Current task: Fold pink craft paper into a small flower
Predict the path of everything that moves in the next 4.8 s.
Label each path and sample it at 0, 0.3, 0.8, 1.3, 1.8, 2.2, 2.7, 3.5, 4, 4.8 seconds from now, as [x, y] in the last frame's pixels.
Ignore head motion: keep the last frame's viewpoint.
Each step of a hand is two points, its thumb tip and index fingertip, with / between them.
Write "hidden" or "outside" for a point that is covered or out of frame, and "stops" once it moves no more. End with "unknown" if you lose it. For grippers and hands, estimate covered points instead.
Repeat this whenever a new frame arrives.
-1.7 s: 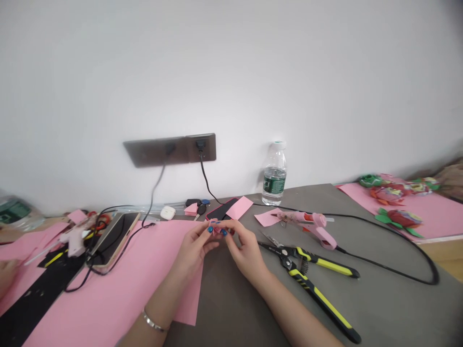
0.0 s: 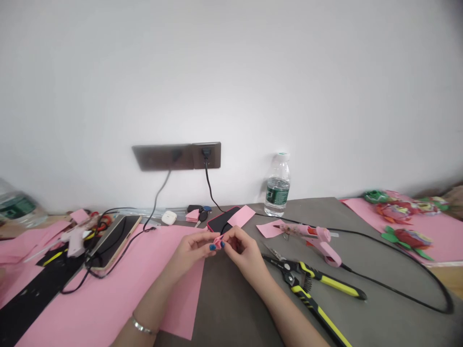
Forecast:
small folded pink paper: [218, 242] [220, 240] [222, 242] [225, 250] [217, 243] [219, 246] [213, 244] [215, 249] [215, 250] [217, 245]
left hand: [217, 243]/[220, 235] [216, 239]/[219, 235] [214, 244]/[223, 247] [218, 252]/[228, 251] [214, 239]/[217, 238] [210, 243]/[220, 245] [210, 235]/[215, 233] [217, 243]/[212, 247] [217, 245]/[213, 239] [216, 241]/[215, 240]
right hand: [223, 240]/[223, 243] [225, 240]/[224, 243] [221, 241]/[223, 247] [221, 249]/[223, 255] [225, 241]/[220, 247] [220, 243]/[222, 249] [224, 244]/[220, 251] [222, 245]/[217, 252] [221, 245]/[217, 253] [219, 242]/[220, 250]

